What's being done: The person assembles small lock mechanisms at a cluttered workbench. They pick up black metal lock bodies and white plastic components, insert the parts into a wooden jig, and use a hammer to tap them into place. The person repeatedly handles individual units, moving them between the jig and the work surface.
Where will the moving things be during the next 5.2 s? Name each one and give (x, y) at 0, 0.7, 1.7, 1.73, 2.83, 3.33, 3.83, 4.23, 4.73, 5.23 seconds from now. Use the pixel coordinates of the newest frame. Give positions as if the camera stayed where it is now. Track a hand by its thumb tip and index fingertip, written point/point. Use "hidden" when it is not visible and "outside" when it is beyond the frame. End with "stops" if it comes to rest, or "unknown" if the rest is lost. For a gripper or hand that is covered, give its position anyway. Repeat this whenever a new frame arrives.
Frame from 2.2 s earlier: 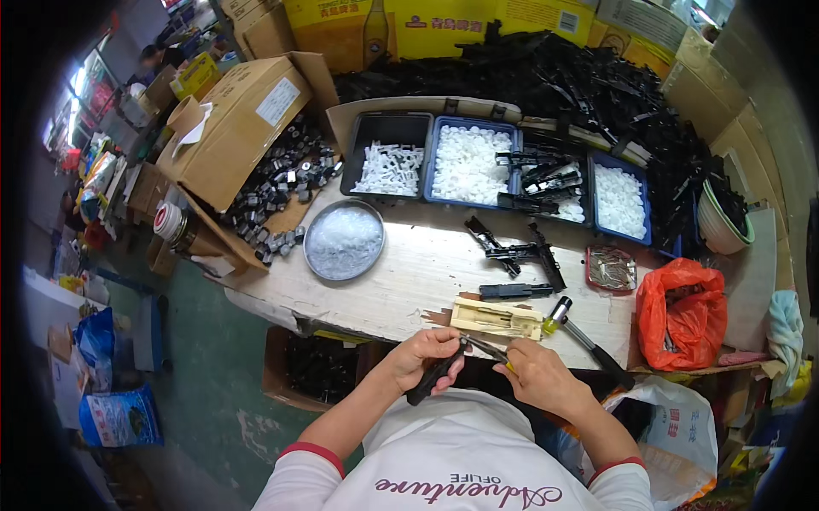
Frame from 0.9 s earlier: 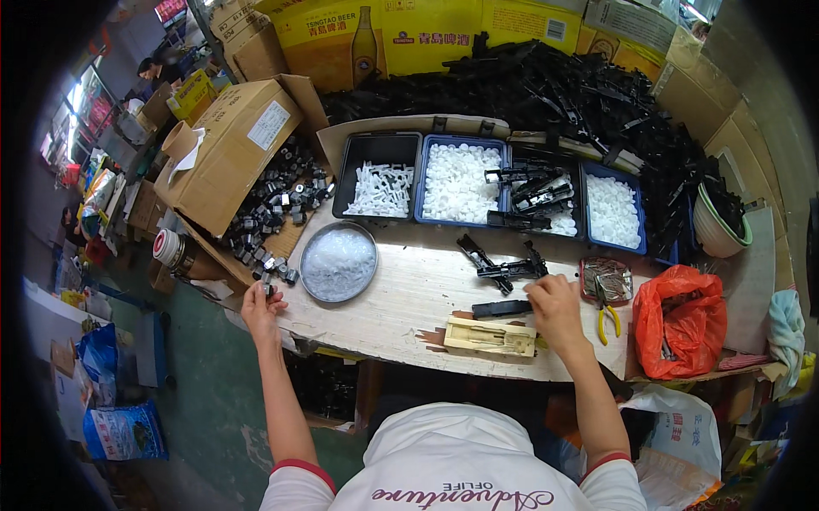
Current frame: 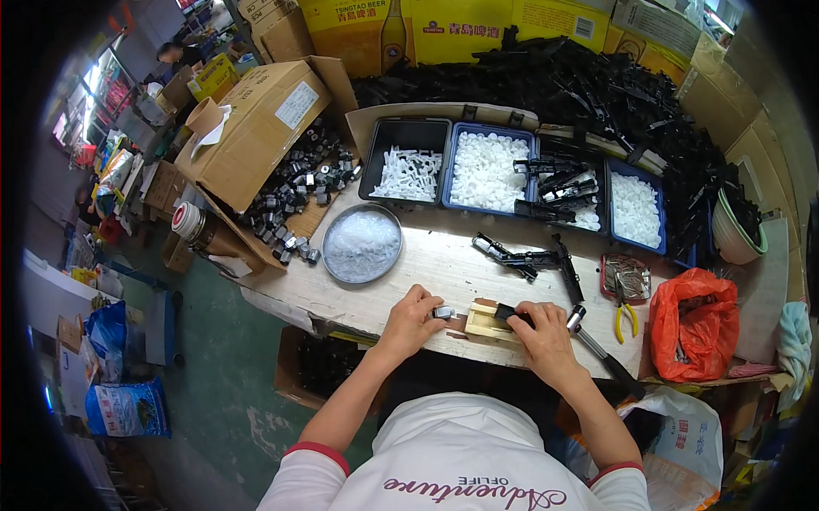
black lock body: (518, 316) (506, 325) (519, 327) (519, 327) (519, 327) (519, 327) (519, 327) (519, 327) (511, 326) (503, 325)
silver and black latch head: (443, 312) (463, 311) (480, 320) stops
small white plastic gear: hidden hidden hidden hidden (474, 192) (517, 300) (513, 321) (503, 317) (501, 316) (486, 321)
thin metal pin: hidden hidden hidden hidden hidden (575, 292) (523, 313) (514, 309) (504, 314) hidden
left hand: (441, 323)/(441, 306) (464, 322)/(467, 305) (477, 280)/(472, 272) (479, 264)/(473, 256) (478, 184)/(479, 182) (511, 303)/(519, 294) (511, 322)/(517, 305) (504, 322)/(510, 304) (496, 321)/(502, 309) (484, 321)/(494, 305)
right hand: (524, 337)/(513, 320) (491, 341)/(485, 316) (609, 307)/(621, 294) (612, 310)/(624, 298) (612, 275)/(610, 274) (583, 299)/(586, 296) (537, 324)/(535, 320) (526, 321)/(523, 313) (505, 318)/(509, 314) (504, 325)/(501, 319)

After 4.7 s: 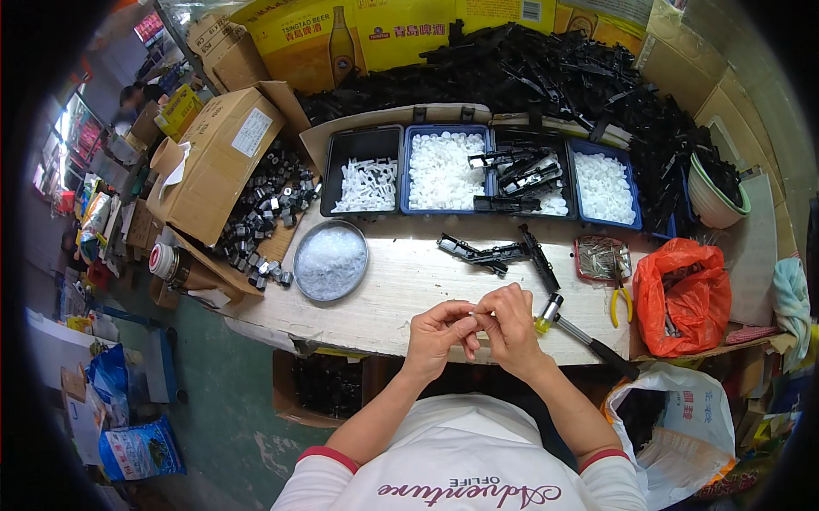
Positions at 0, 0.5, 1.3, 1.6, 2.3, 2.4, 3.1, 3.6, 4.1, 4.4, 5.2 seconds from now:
small white plastic gear: hidden hidden hidden hidden (527, 229) (527, 263) (492, 318) (490, 327) (482, 313) (485, 314) (477, 323)
thin metal pin: hidden hidden hidden hidden (563, 265) (541, 277) (497, 309) (495, 318) (485, 312) hidden hidden
black lock mechanism with metal tip: (507, 204) (507, 204) (519, 185) (527, 185) stops
left hand: (470, 321)/(475, 308) (460, 321)/(468, 304) (488, 200)/(495, 194) (506, 212)/(516, 208) (525, 222)/(528, 222) (524, 255)/(527, 255) (485, 315)/(484, 311) (483, 327)/(481, 322) (475, 313)/(474, 310) (477, 322)/(476, 308) (474, 334)/(480, 317)
right hand: (478, 317)/(481, 313) (482, 323)/(477, 318) (589, 263)/(596, 258) (588, 259)/(587, 255) (570, 269)/(574, 269) (551, 278)/(555, 277) (508, 310)/(510, 309) (499, 318)/(501, 314) (489, 319)/(488, 312) (490, 326)/(492, 318) (500, 334)/(488, 325)

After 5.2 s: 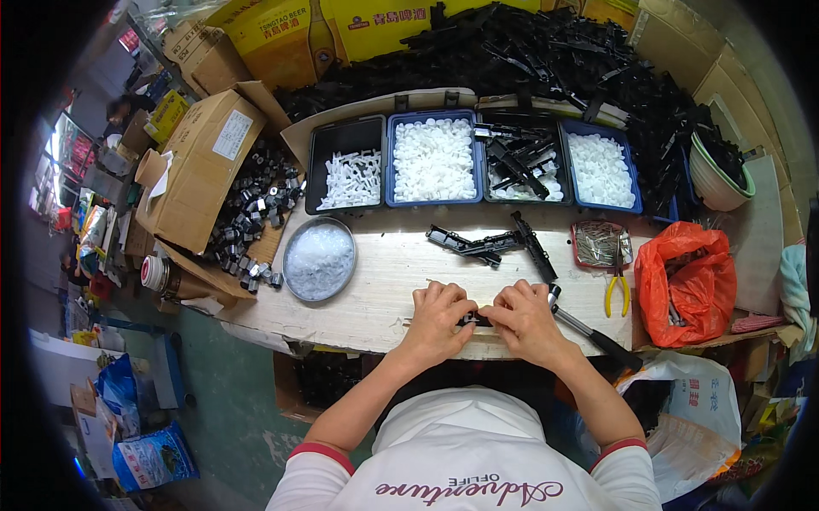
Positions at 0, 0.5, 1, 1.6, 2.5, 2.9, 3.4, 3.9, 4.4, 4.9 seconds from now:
black lock body: (479, 319) (498, 319) (498, 319) (498, 319) (498, 319) (498, 319) (498, 319) (498, 319) (498, 319) (480, 318)
small white plastic gear: hidden hidden hidden hidden (561, 257) (529, 299) (517, 312) (506, 310) (477, 312) (475, 316)
thin metal pin: hidden hidden hidden hidden (580, 263) (537, 293) (525, 305) (509, 306) hidden hidden
left hand: (470, 328)/(474, 311) (475, 324)/(479, 311) (574, 194)/(576, 189) (572, 197)/(575, 194) (561, 262)/(563, 253) (523, 303)/(530, 297) (514, 315)/(522, 307) (502, 319)/(504, 306) (473, 318)/(475, 307) (471, 326)/(471, 320)
right hand: (496, 327)/(483, 319) (558, 279)/(557, 270) (586, 253)/(582, 244) (601, 256)/(596, 245) (589, 268)/(591, 265) (551, 295)/(548, 292) (545, 306)/(534, 301) (520, 315)/(517, 305) (507, 324)/(510, 320) (489, 321)/(493, 318)

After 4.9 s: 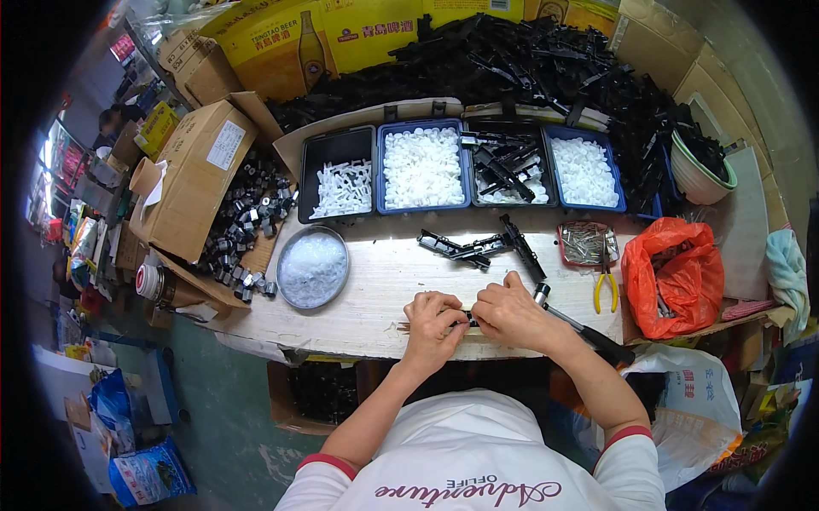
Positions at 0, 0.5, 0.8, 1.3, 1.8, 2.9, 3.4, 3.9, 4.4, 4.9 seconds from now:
white plastic stick: hidden hidden hidden hidden (366, 174) (308, 278) (320, 282) (430, 302) (450, 309) (470, 315)
gray plastic strip: hidden hidden hidden hidden hidden hidden (595, 266) (461, 312) (461, 319) (509, 321)
left hand: (464, 328)/(463, 322) (468, 325)/(468, 318) (472, 328)/(475, 319) (465, 316)/(467, 304) (367, 178)/(367, 172) (310, 285)/(309, 282) (320, 282)/(320, 279) (419, 300)/(423, 293) (439, 309)/(442, 308) (467, 327)/(465, 308)
right hand: (482, 323)/(485, 320) (516, 306)/(515, 299) (679, 267)/(681, 263) (657, 289)/(657, 273) (646, 276)/(651, 268) (673, 266)/(678, 257) (602, 281)/(600, 264) (466, 323)/(464, 307) (477, 330)/(470, 316) (524, 323)/(523, 323)

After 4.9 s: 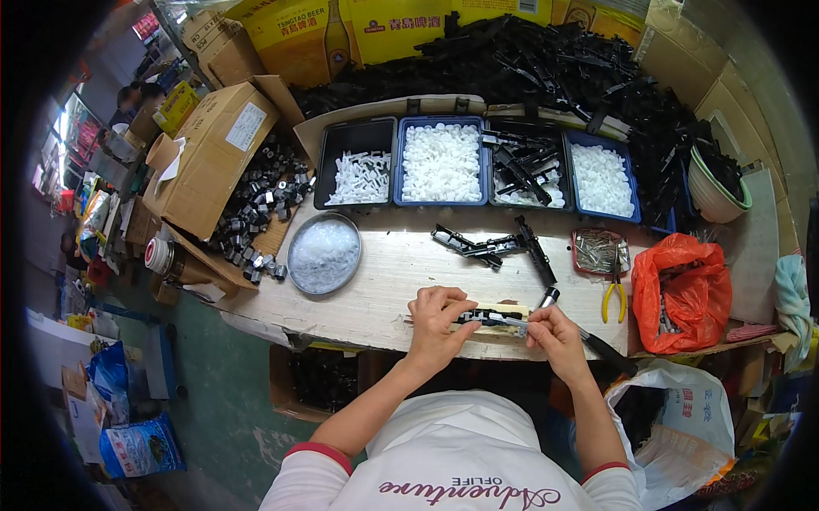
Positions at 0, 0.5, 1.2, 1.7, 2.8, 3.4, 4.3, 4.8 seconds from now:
gray plastic strip: (516, 323) (505, 320) (501, 319) (499, 320) (500, 324) (500, 324) (500, 324) hidden
black lock cover: hidden hidden hidden hidden hidden hidden (584, 238) (505, 302)
black lock mechanism with metal tip: hidden hidden hidden hidden (517, 167) (502, 225) (500, 232) (500, 232)
left hand: (474, 326)/(473, 306) (478, 326)/(476, 303) (477, 326)/(480, 319) (475, 327)/(479, 323) (473, 332)/(480, 325) (473, 332)/(478, 325) (472, 327)/(474, 320) (435, 322)/(433, 316)
right hand: (531, 326)/(530, 326) (518, 322)/(522, 321) (517, 319)/(523, 319) (512, 318)/(526, 318) (521, 174)/(529, 163) (508, 240)/(511, 219) (573, 203)/(577, 200) (497, 315)/(498, 295)

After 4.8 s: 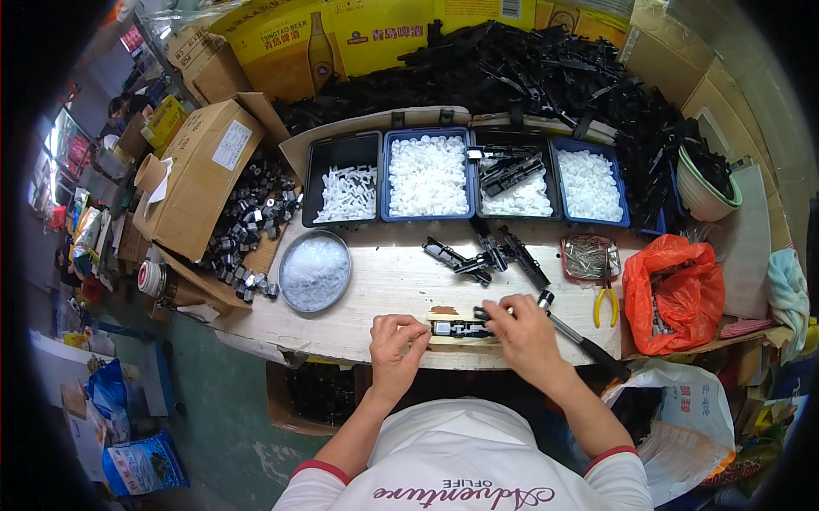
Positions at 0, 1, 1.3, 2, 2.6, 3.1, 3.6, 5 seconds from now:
yellow-handled pliers: (605, 298) (605, 298) (605, 298) (605, 298) (605, 298) (605, 298) (605, 298) (482, 357)
yellow-tipped hammer with black grip: (575, 337) (575, 337) (580, 341) (565, 367) (538, 356) (510, 342) (601, 354) (577, 345)
black lock body: (476, 330) (476, 330) (476, 330) (476, 330) (476, 330) (476, 330) (486, 331) (430, 351)
black lock cover: (496, 313) (477, 329) (484, 329) (477, 327) (462, 328) (462, 328) (486, 328) (431, 348)
left hand: (428, 335)/(426, 329) (439, 341)/(461, 327) (437, 341)/(477, 332) (437, 340)/(479, 332) (442, 336)/(455, 296) (415, 343)/(408, 302) (471, 341)/(478, 310) (449, 345)/(450, 339)
right hand: (490, 326)/(489, 306) (524, 324)/(531, 296) (562, 332)/(566, 316) (523, 350)/(530, 341) (496, 332)/(501, 320) (464, 319)/(474, 314) (574, 332)/(577, 324) (477, 379)/(494, 372)

